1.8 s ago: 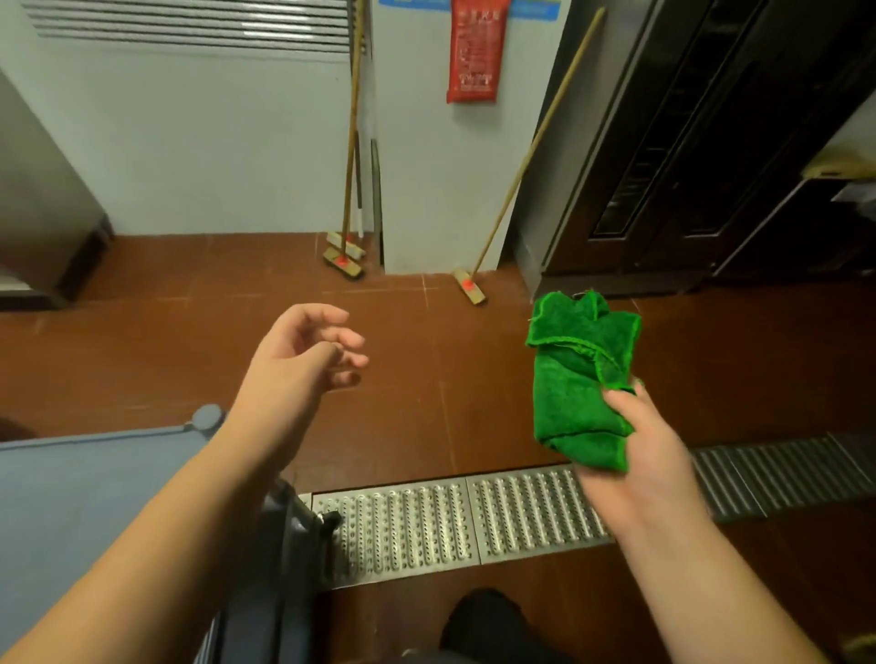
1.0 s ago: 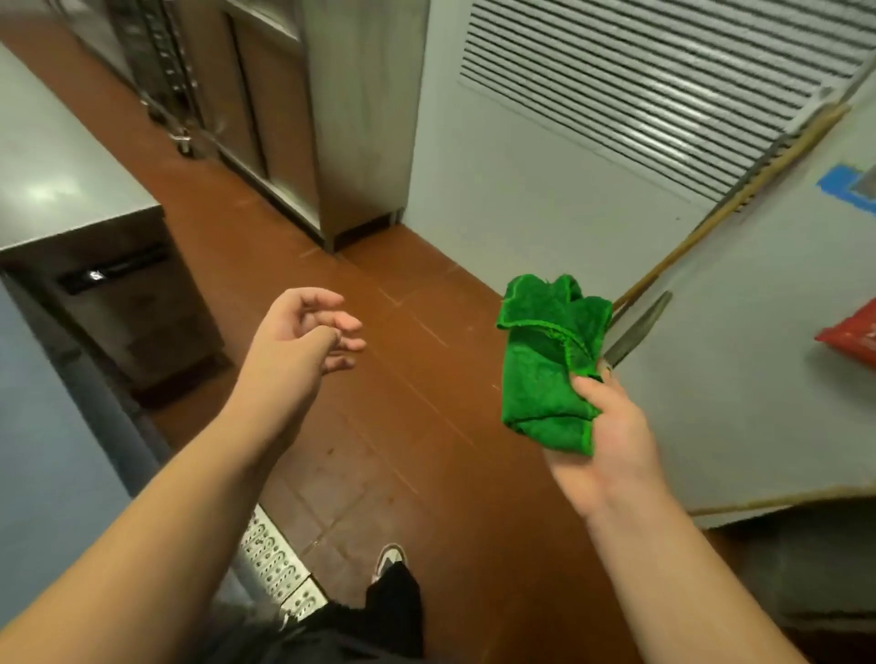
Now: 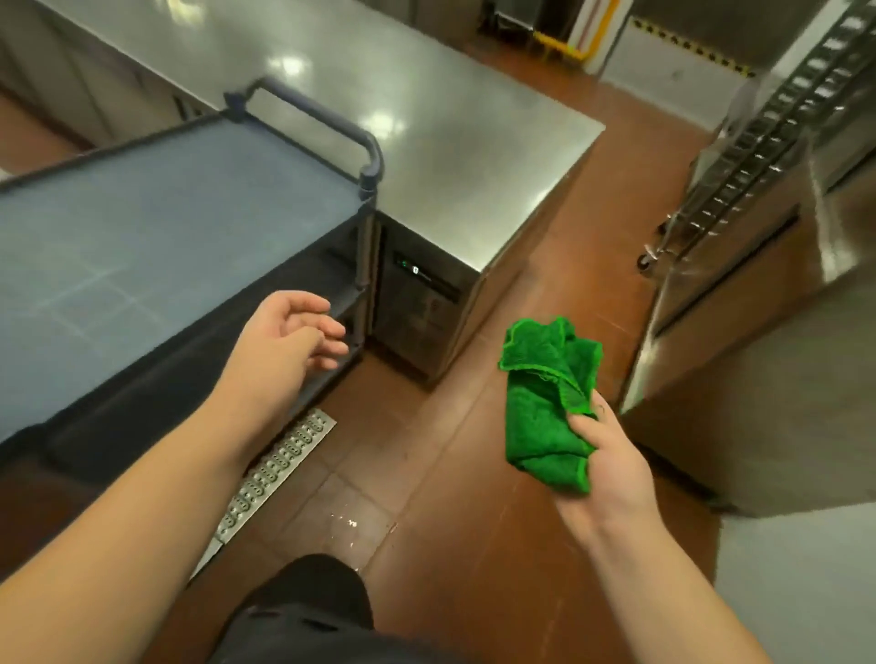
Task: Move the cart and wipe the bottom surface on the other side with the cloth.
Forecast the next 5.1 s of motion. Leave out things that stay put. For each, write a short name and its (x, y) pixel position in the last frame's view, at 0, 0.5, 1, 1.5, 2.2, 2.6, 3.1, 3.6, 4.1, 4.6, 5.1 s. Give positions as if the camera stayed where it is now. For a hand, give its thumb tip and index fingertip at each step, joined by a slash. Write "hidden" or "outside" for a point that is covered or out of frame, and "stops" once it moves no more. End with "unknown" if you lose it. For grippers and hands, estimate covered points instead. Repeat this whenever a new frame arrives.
green cloth: (549, 403) (408, 325) (386, 305) (364, 375) (337, 341) (335, 338) (332, 344) (275, 391) (211, 448) (157, 501) (241, 423)
left hand: (311, 342)/(327, 309) (197, 377)/(198, 346) (245, 371)/(242, 348) (284, 418)/(282, 406) (274, 441)/(272, 432) (281, 417)/(279, 410) (271, 429)/(266, 424) (234, 463)/(229, 457) (209, 496)/(202, 490) (190, 543)/(181, 537) (230, 467)/(224, 462)
right hand: (559, 419)/(559, 373) (419, 332)/(406, 302) (396, 306)/(377, 291) (370, 372)/(359, 367) (342, 342)/(340, 330) (343, 344)/(341, 330) (336, 348)/(334, 338) (283, 396)/(274, 386) (224, 453)/(211, 443) (170, 502)/(154, 498) (259, 419)/(244, 415)

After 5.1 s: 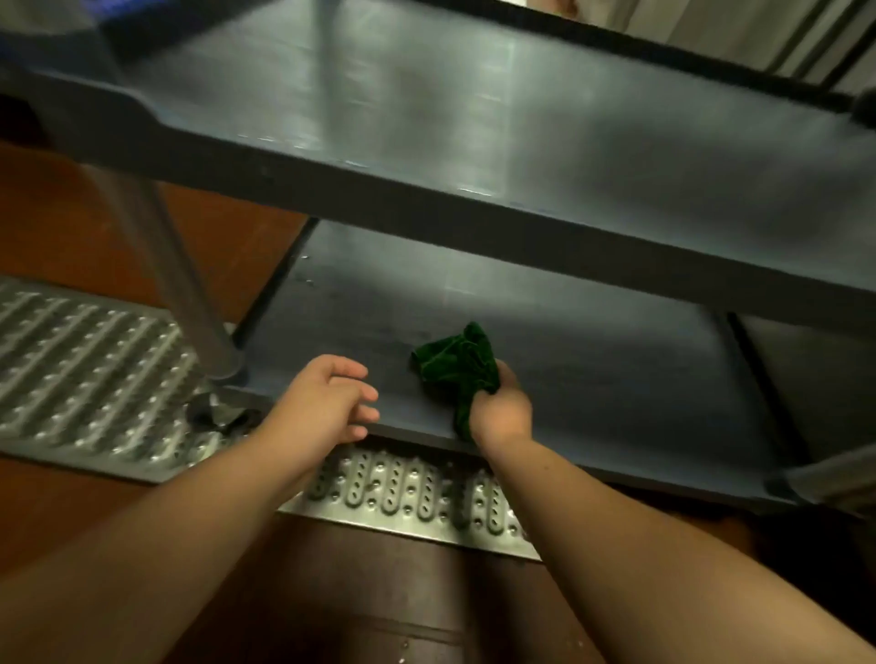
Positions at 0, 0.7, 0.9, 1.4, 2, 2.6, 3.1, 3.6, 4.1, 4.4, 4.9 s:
green cloth: (461, 367) (749, 417) (744, 392) (627, 364) (435, 323) (240, 311) (471, 335) (730, 398) (722, 371) (681, 351) (517, 315)
left hand: (361, 395)/(367, 373) (532, 400)/(546, 385) (519, 374)/(537, 362) (449, 364)/(463, 351) (292, 369)/(297, 351) (204, 399)/(215, 377) (387, 374)/(394, 358) (527, 378)/(543, 364) (512, 367)/(524, 354) (488, 367)/(498, 354) (344, 362)/(351, 346)
right hand: (491, 394)/(480, 363) (773, 436)/(773, 421) (757, 406)/(762, 388) (634, 382)/(637, 361) (438, 350)/(439, 321) (253, 332)/(247, 300) (496, 363)/(484, 332) (750, 433)/(751, 416) (738, 382)/(741, 365) (692, 361)/(696, 343) (522, 328)/(525, 310)

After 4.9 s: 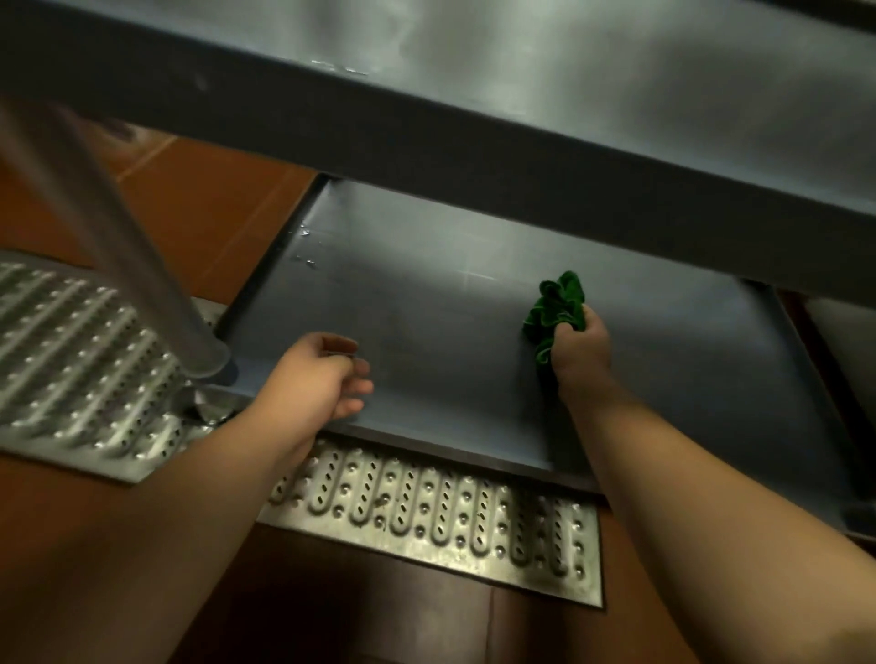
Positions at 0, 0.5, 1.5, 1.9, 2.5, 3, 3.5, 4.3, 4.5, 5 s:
green cloth: (554, 312) (387, 264) (433, 314) (751, 397) (673, 329) (457, 235) (306, 201) (242, 330) (256, 344) (620, 385)
left hand: (348, 365)/(357, 345) (229, 371)/(239, 348) (344, 382)/(358, 359) (503, 402)/(517, 382) (394, 364)/(404, 345) (283, 392)/(291, 366) (273, 399)/(275, 370) (278, 434)/(271, 402) (282, 433)/(275, 408) (412, 399)/(421, 382)
right hand: (560, 329)/(563, 307) (385, 283)/(396, 256) (467, 347)/(449, 315) (773, 430)/(768, 411) (673, 343)/(685, 333) (462, 244)/(468, 226) (325, 213)/(316, 189) (268, 344)/(243, 320) (287, 355)/(267, 334) (665, 420)/(638, 391)

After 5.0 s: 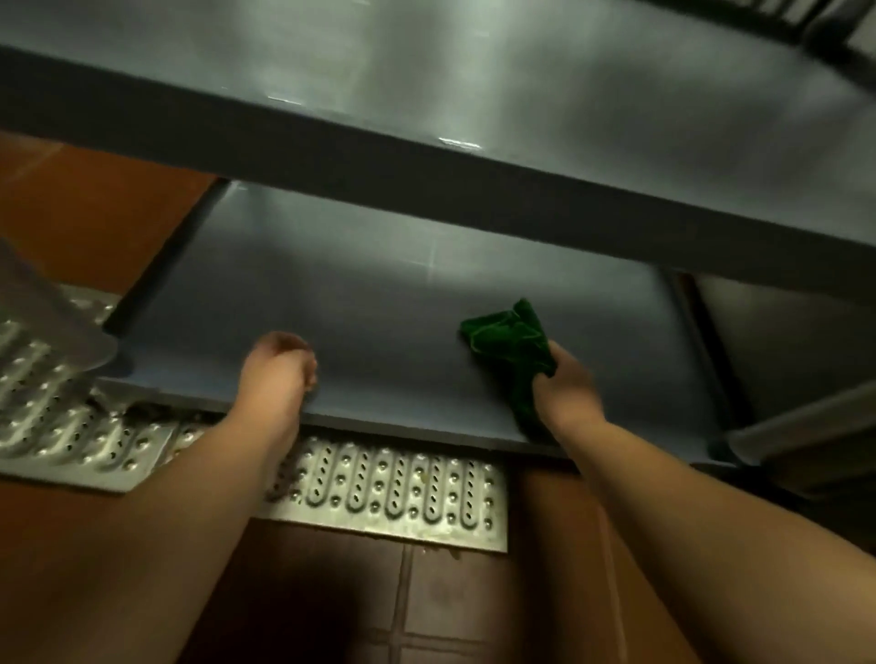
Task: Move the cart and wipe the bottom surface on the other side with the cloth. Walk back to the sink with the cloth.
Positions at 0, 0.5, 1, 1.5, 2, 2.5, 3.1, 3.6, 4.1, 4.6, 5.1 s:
green cloth: (512, 349) (594, 371) (243, 324) (438, 354) (641, 374) (326, 325) (530, 348) (569, 332) (215, 295) (235, 422) hidden
left hand: (304, 371)/(309, 353) (349, 367)/(364, 347) (152, 384)/(155, 371) (331, 373)/(338, 357) (347, 390)/(356, 375) (232, 377)/(234, 364) (377, 367)/(392, 347) (409, 364)/(423, 344) (129, 387)/(134, 371) (183, 477)/(202, 445) unknown
right hand: (549, 378)/(528, 354) (592, 382)/(613, 363) (252, 351)/(258, 313) (459, 363)/(447, 335) (642, 397)/(655, 379) (342, 356)/(342, 320) (556, 362)/(549, 331) (569, 351)/(575, 330) (227, 310)/(219, 282) (254, 410)/(227, 403) unknown

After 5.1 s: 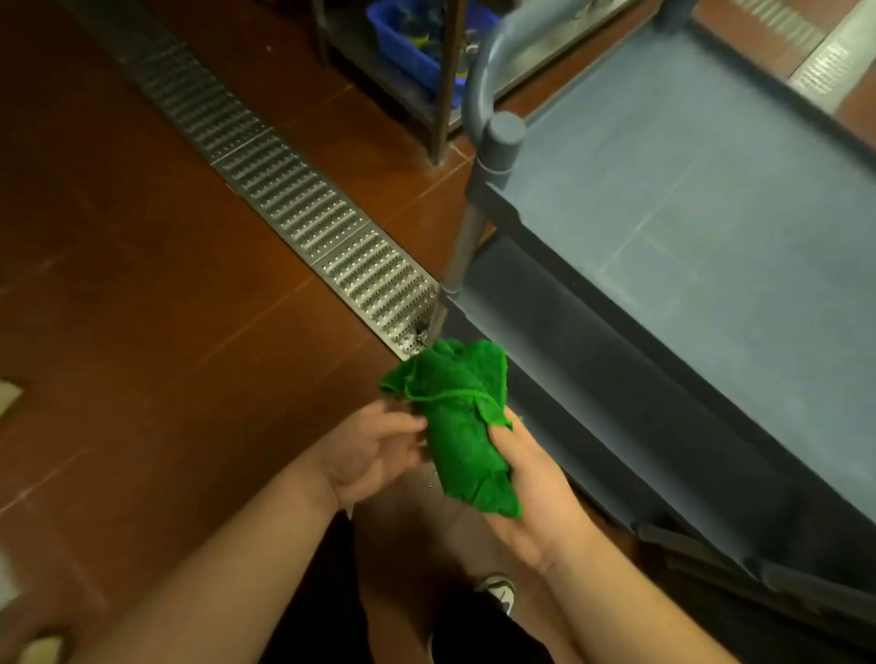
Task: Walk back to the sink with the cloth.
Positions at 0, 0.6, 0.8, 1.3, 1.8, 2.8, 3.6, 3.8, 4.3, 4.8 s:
green cloth: (458, 418) hidden hidden outside outside outside outside outside outside outside

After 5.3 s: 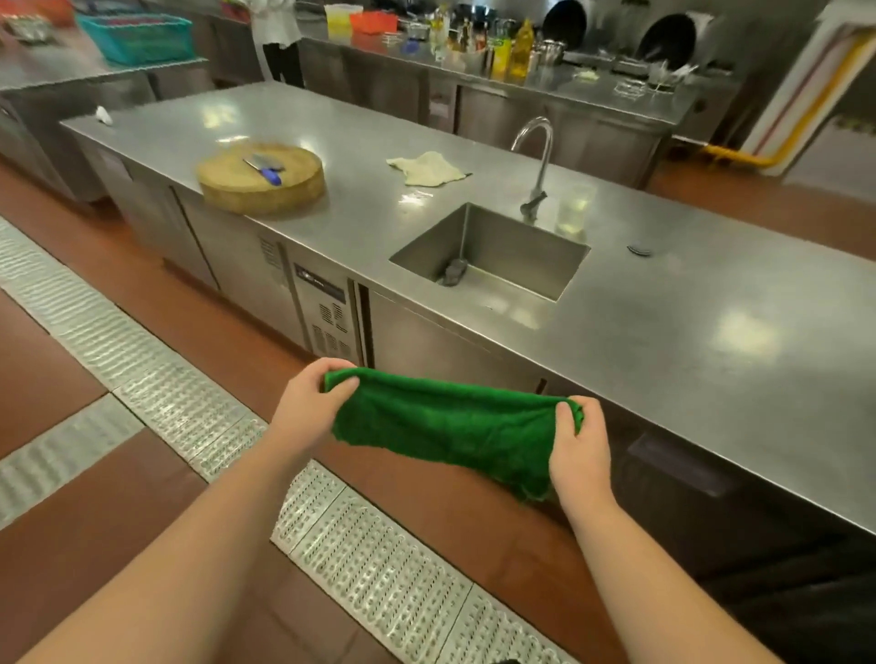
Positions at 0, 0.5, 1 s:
green cloth: (449, 426) (446, 314) (450, 298)
left hand: (356, 377)/(361, 370) (391, 275)/(395, 270) (415, 268)/(413, 268)
right hand: (565, 403)/(560, 404) (520, 323)/(516, 327) (507, 301)/(507, 307)

